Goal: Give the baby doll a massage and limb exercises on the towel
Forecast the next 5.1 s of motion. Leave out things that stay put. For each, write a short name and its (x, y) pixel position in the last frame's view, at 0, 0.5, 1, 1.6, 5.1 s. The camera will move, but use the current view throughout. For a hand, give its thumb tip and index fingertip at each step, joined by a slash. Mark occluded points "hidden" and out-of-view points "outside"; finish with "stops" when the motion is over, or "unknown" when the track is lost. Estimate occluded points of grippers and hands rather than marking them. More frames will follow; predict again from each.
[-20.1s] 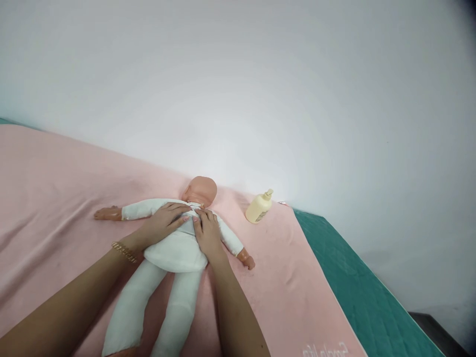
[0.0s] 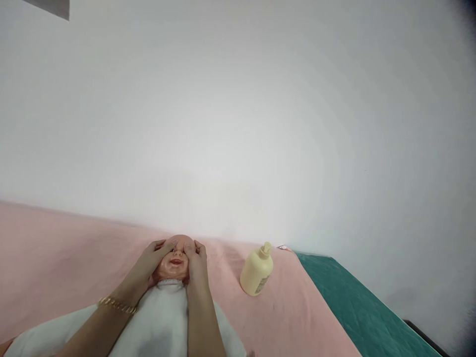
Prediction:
baby doll in white clothes: (159, 327) (160, 330) (157, 337) (156, 337) (157, 342)

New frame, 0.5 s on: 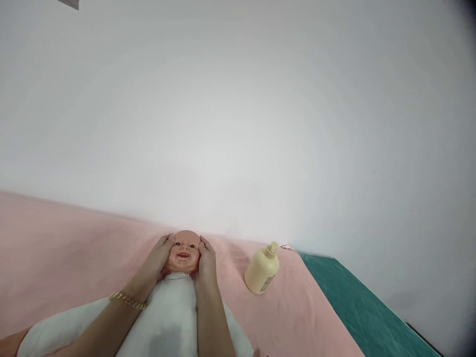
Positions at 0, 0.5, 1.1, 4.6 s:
baby doll in white clothes: (168, 325) (166, 332) (165, 332) (166, 337)

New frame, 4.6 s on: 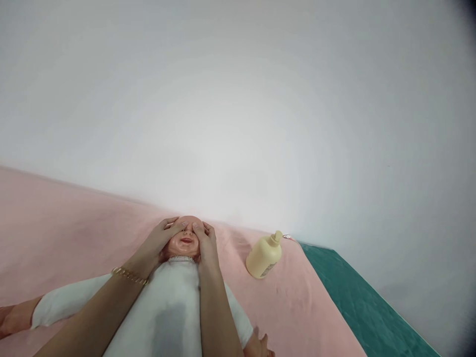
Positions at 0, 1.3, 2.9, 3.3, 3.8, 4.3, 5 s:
right hand: (195, 224)/(200, 222) (196, 225)/(201, 222) (196, 224)/(201, 222) (199, 224)/(201, 223) (205, 225)/(201, 223) (191, 250)/(206, 231) (192, 246)/(205, 226)

